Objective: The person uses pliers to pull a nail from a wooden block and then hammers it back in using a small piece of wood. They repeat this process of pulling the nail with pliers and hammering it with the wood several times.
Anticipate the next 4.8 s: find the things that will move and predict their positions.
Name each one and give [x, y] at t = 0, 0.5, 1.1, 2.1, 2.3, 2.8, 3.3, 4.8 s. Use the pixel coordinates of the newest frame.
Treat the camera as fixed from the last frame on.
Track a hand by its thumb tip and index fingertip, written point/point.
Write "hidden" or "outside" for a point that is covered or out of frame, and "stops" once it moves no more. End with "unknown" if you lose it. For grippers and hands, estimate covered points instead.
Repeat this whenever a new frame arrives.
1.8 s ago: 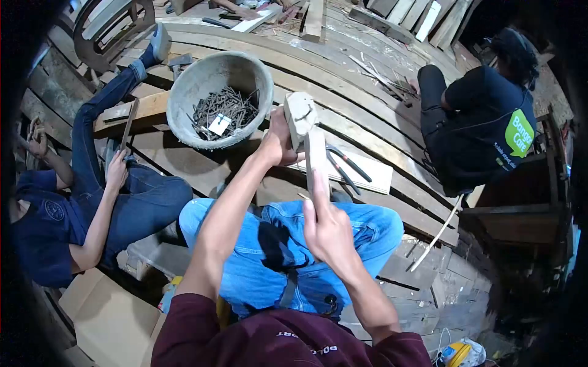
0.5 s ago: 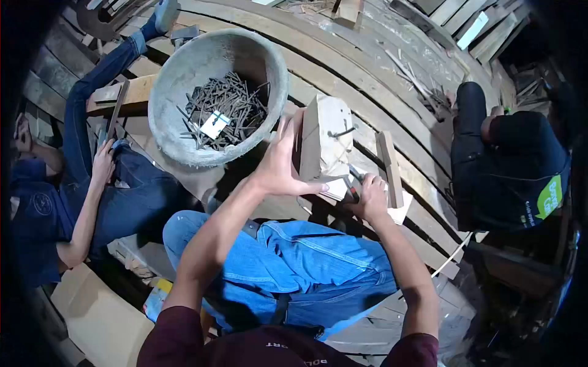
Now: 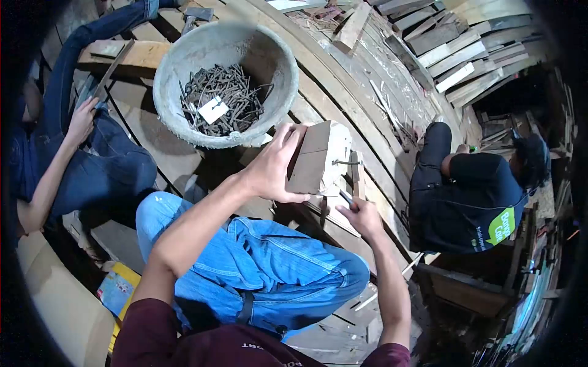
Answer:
large wooden block with nails: [314, 161] [321, 179] [315, 174] [315, 179] [314, 175] [301, 157] [309, 150] [306, 143]
pliers with black and orange handles: [346, 198] [373, 224] [365, 210] [362, 244] [362, 256] [323, 257] [300, 256] [284, 255]
left hand: [306, 197]/[306, 122] [305, 199]/[316, 139] [304, 203]/[308, 134] [299, 188]/[324, 147] [303, 179]/[332, 150] [294, 162]/[310, 158] [295, 162]/[316, 159] [311, 168]/[301, 135]
right hand: [338, 210]/[355, 215] [364, 237]/[362, 253] [364, 226]/[356, 237] [375, 250]/[372, 268] [370, 249]/[353, 270] [327, 238]/[316, 249] [308, 235]/[285, 248] [285, 227]/[273, 240]

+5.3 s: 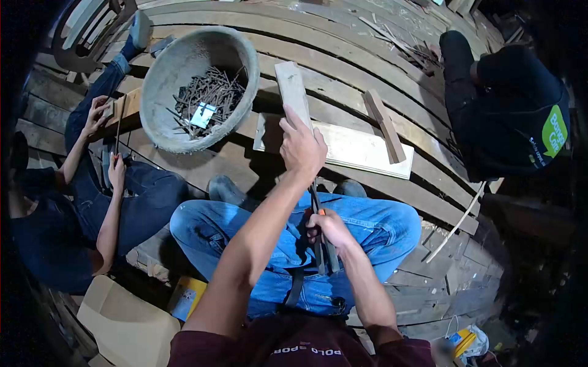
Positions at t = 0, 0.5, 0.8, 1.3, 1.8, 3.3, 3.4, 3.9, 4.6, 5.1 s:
pliers with black and orange handles: [321, 225] [319, 221] [318, 216] [318, 213] [316, 214] [314, 219] stops
left hand: [316, 131]/[282, 106] [313, 128]/[284, 100] [305, 118]/[278, 92] stops
right hand: [307, 221]/[309, 219] [306, 217]/[307, 218] [308, 213]/[307, 209] [307, 216]/[307, 208] [302, 218]/[306, 208] [311, 193]/[308, 212] [311, 192]/[306, 211] [309, 202]/[298, 206] [311, 203]/[307, 211] [309, 201]/[302, 211]

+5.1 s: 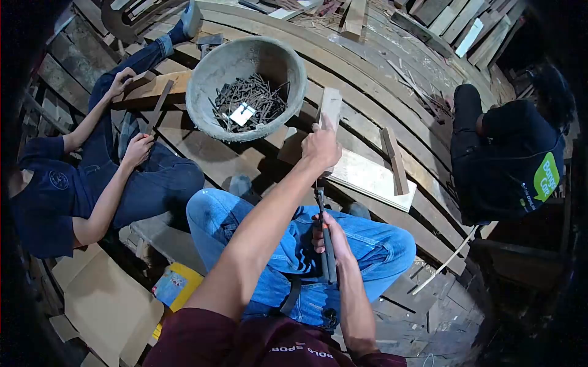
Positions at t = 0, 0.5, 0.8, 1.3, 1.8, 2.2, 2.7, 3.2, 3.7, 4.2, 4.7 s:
right hand: [324, 211]/[315, 220] [322, 214]/[316, 219] [319, 213]/[316, 218] [321, 217]/[319, 219] [333, 209]/[320, 218] [344, 204]/[320, 216] [346, 208]/[319, 214] [340, 209]/[325, 213] [320, 217]/[333, 215] [311, 223]/[344, 216] [318, 228]/[345, 213]

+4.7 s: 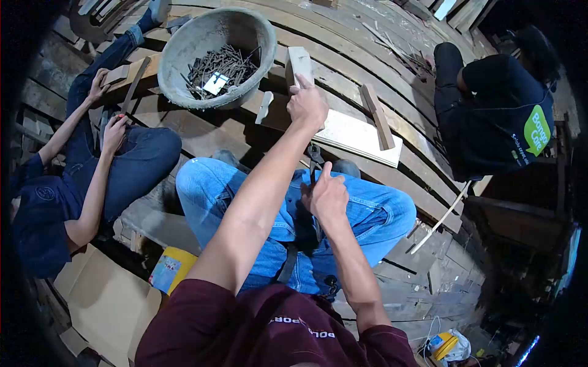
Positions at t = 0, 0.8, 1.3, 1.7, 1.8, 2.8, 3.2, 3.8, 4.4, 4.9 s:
pliers with black and orange handles: [317, 188] [323, 188] [318, 190] [326, 194] [326, 196] [312, 187] [314, 187] [313, 186] [314, 185] [310, 181]
left hand: [319, 99]/[293, 75] [320, 97]/[295, 71] [317, 105]/[296, 85] [314, 189]/[316, 203] [309, 189]/[315, 207] [307, 184]/[319, 192] [303, 185]/[316, 195] [306, 183]/[318, 194] [304, 181]/[317, 190] [301, 175]/[319, 181]
right hand: [304, 187]/[330, 169] [321, 184]/[331, 179] [312, 187]/[328, 188] [324, 198]/[321, 190] [321, 202]/[320, 190] [311, 191]/[311, 177] [313, 193]/[310, 179] [312, 189]/[309, 176] [312, 188]/[309, 176] [308, 187]/[309, 175]

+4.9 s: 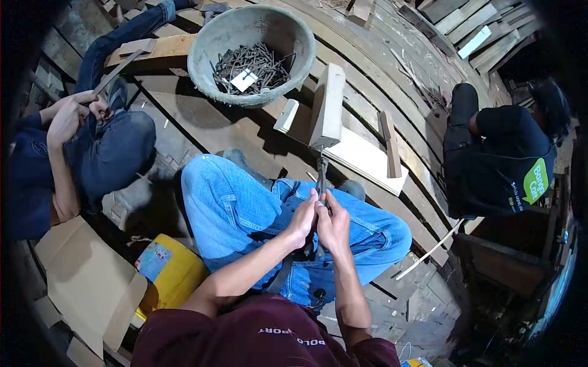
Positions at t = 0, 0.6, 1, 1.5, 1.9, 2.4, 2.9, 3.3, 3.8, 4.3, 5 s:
pliers with black and orange handles: [322, 197] [319, 196] [317, 198] [318, 203] [316, 203] [317, 201] [318, 201] [328, 204] [341, 199] [353, 187] [353, 193]
left hand: [314, 189]/[328, 198] [325, 193]/[331, 206] [327, 192]/[321, 206] [314, 167]/[325, 188] [313, 161]/[322, 180] [314, 159]/[323, 177] [346, 115]/[332, 92] [343, 119]/[324, 90] [344, 120]/[325, 95] stops
right hand: [320, 204]/[321, 191] [314, 209]/[319, 195] [322, 221]/[316, 213] [303, 238]/[308, 209] [302, 245]/[309, 207] [304, 240]/[304, 219] [309, 238]/[309, 226] [323, 245]/[321, 218] [341, 234]/[344, 222] [355, 215]/[368, 215] [358, 228]/[365, 216]

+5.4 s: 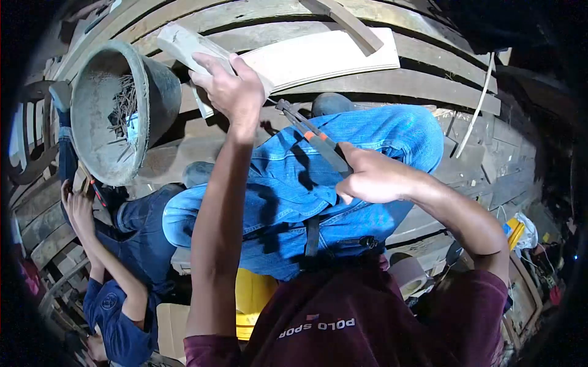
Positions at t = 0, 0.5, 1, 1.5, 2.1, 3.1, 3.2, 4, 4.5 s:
large wooden block with nails: [213, 64] [217, 55] [213, 57] [219, 56] [214, 60] [227, 54] [226, 53] [215, 48] [211, 54]
pliers with black and orange handles: [318, 139] [311, 146] [289, 154] [319, 128] [299, 97] [206, 123] [234, 117] [259, 110] [259, 110]
left hand: [235, 55]/[192, 55] [229, 45]/[190, 41] [236, 57]/[192, 56] [270, 47]/[262, 59] [265, 49]/[257, 61] [262, 54]/[261, 64] [262, 53]/[260, 63] [266, 48]/[255, 54] [262, 51]/[255, 56]
right hand: [342, 192]/[343, 168] [340, 192]/[315, 159] [336, 185]/[324, 165] [372, 140]/[365, 132] [370, 143]/[362, 125] [341, 151]/[352, 116] [349, 138]/[353, 94] [379, 94]/[336, 67] [353, 82]/[314, 60]

